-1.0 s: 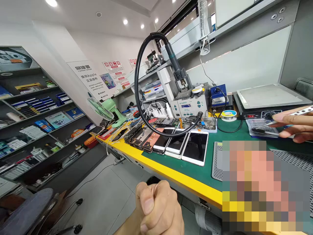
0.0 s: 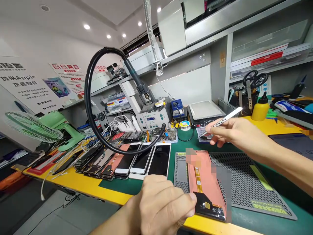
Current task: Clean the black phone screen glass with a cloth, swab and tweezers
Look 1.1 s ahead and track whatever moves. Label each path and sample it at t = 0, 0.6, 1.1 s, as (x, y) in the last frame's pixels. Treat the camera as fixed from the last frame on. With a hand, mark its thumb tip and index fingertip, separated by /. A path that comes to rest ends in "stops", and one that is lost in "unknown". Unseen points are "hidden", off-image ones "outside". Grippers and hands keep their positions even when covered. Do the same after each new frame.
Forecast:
silver metal tweezers with holes: (220, 123) (221, 122) (212, 152)
left hand: (190, 214)/(195, 201) (193, 210)/(197, 198) (184, 186)/(187, 178)
right hand: (204, 128)/(204, 134) (206, 131)/(205, 134) (207, 172)/(203, 162)

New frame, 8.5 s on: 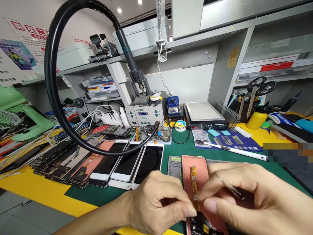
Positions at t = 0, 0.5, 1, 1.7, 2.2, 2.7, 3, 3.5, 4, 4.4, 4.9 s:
silver metal tweezers with holes: hidden (218, 200) (215, 220) (213, 220) (210, 208) (209, 210) (207, 208) (203, 212) (205, 212) (204, 206) (202, 199)
left hand: (197, 211)/(194, 219) (201, 225)/outside (204, 226)/outside outside outside outside outside outside outside (192, 226)/(184, 232) (193, 220)/outside

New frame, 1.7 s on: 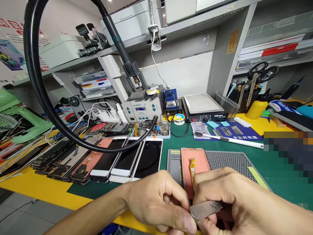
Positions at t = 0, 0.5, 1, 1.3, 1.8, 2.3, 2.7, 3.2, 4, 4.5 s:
silver metal tweezers with holes: (211, 208) (209, 197) (208, 199) (206, 198) (201, 202) (204, 202) (203, 196) (201, 189) (194, 199) (200, 192)
left hand: outside (195, 234)/outside outside outside outside (194, 226)/(184, 228) (191, 216)/(184, 222) (191, 210)/(181, 229) (187, 206)/(181, 226) (179, 193)/(185, 196)
right hand: (200, 221)/(204, 231) (195, 215)/(205, 221) (194, 230)/(203, 234) (197, 228)/(199, 228) (192, 202)/(211, 214) (204, 214)/(208, 225) (198, 204)/(201, 216) (191, 197)/(200, 205) (204, 214)/(196, 205) (205, 201)/(201, 214)

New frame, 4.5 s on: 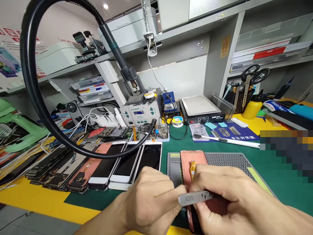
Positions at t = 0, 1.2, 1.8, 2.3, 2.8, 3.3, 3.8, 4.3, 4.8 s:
silver metal tweezers with holes: (201, 196) (201, 195) (199, 198) (196, 203) (194, 198) (192, 200) (198, 194) (194, 202) (196, 192)
left hand: (180, 198)/(186, 201) (178, 198)/(182, 190) (180, 201)/(183, 193) (176, 198)/(178, 206) (173, 199)/(171, 217) (177, 198)/(175, 213) (174, 195)/(179, 205) (174, 199)/(177, 210) (187, 196)/(185, 200)
right hand: (206, 205)/(203, 220) (198, 193)/(180, 198) (195, 191)/(189, 205) (201, 195)/(192, 205) (200, 194)/(196, 204) (208, 201)/(212, 215) (203, 195)/(194, 199) (204, 202)/(203, 211) (207, 195)/(214, 204)

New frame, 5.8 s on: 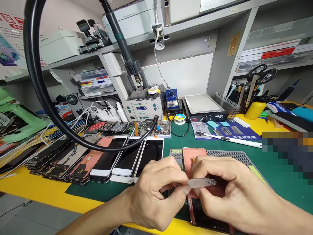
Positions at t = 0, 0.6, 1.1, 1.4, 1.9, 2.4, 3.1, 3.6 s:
silver metal tweezers with holes: (205, 182) (211, 184) (217, 186) (212, 178) (209, 186) (212, 184) (207, 157) (203, 159)
left hand: (185, 188)/(190, 191) (184, 188)/(187, 189) (185, 188)/(186, 188) (181, 181)/(190, 184) (181, 184)/(188, 187) (176, 186)/(186, 187) (173, 179)/(186, 177) (185, 177)/(191, 175)
right hand: (205, 195)/(208, 201) (205, 189)/(200, 198) (199, 195)/(197, 196) (195, 184)/(197, 195) (206, 193)/(198, 194) (200, 198)/(195, 193) (189, 161)/(195, 181) (192, 170)/(201, 187)

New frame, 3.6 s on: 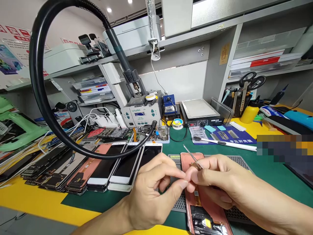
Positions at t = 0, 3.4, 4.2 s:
silver metal tweezers with holes: (199, 164) (215, 135) (219, 188)
right hand: (188, 177)/(197, 194) (202, 135)/(209, 149) (206, 213)/(222, 232)

